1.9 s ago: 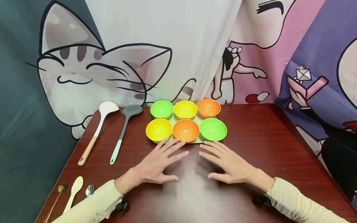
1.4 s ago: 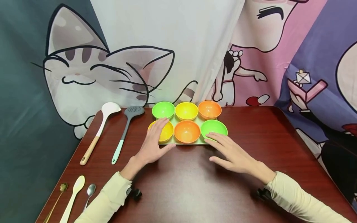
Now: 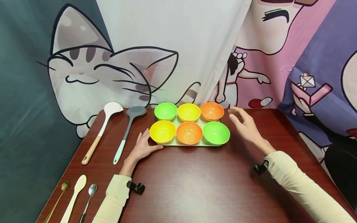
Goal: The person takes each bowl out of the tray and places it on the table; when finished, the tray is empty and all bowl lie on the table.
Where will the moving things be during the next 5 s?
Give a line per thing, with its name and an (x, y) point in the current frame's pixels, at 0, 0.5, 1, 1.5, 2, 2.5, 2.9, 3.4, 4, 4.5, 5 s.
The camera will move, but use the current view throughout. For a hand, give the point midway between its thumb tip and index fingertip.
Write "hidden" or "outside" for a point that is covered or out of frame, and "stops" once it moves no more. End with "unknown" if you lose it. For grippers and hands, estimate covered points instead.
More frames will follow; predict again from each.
orange plastic bowl: (212, 111) (212, 111) (212, 111) (212, 111) (212, 111) (212, 112) (215, 111) (219, 111) (225, 111) (234, 112) (248, 114)
right hand: (230, 112) (231, 109) (226, 108) (226, 108) (221, 109) (221, 109) (225, 107) (229, 106) (235, 108) (245, 109) (259, 113)

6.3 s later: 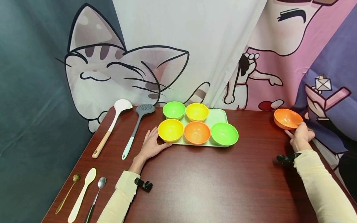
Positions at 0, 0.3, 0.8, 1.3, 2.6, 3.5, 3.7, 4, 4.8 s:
right hand: (303, 126) (305, 127) (306, 127) (306, 130) (240, 108) (216, 105) (212, 107) (209, 106) (205, 110)

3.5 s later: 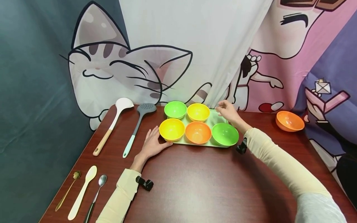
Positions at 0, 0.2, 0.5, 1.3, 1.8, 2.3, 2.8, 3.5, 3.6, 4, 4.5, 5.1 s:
yellow plastic bowl: (199, 113) (199, 113) (199, 113) (198, 113) (199, 112) (203, 107) (210, 109) (227, 110) (229, 110) (239, 112) (248, 117) (261, 118)
right hand: (217, 106) (213, 107) (211, 107) (207, 110) (208, 109) (212, 103) (218, 101) (236, 103) (239, 104) (250, 110) (261, 118) (274, 124)

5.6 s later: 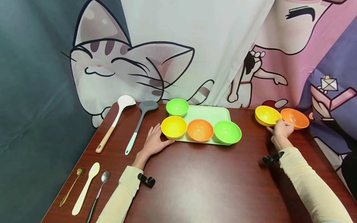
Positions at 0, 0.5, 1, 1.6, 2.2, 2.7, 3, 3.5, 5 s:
right hand: (282, 123) (282, 122) (283, 123) (276, 119) (256, 108) (233, 101) (223, 100) (207, 99) (186, 108)

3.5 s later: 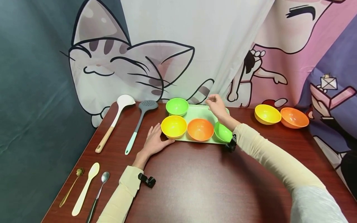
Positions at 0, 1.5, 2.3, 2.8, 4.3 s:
green plastic bowl: (177, 107) (176, 107) (188, 100) (210, 96) (240, 109)
right hand: (207, 98) (186, 107) (196, 96) (218, 94) (248, 113)

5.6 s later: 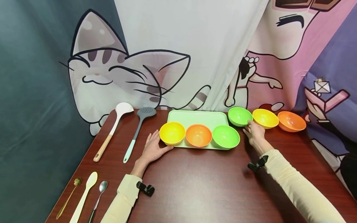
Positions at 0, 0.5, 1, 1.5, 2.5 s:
right hand: (249, 120) (249, 125) (243, 128) (236, 131) (236, 133)

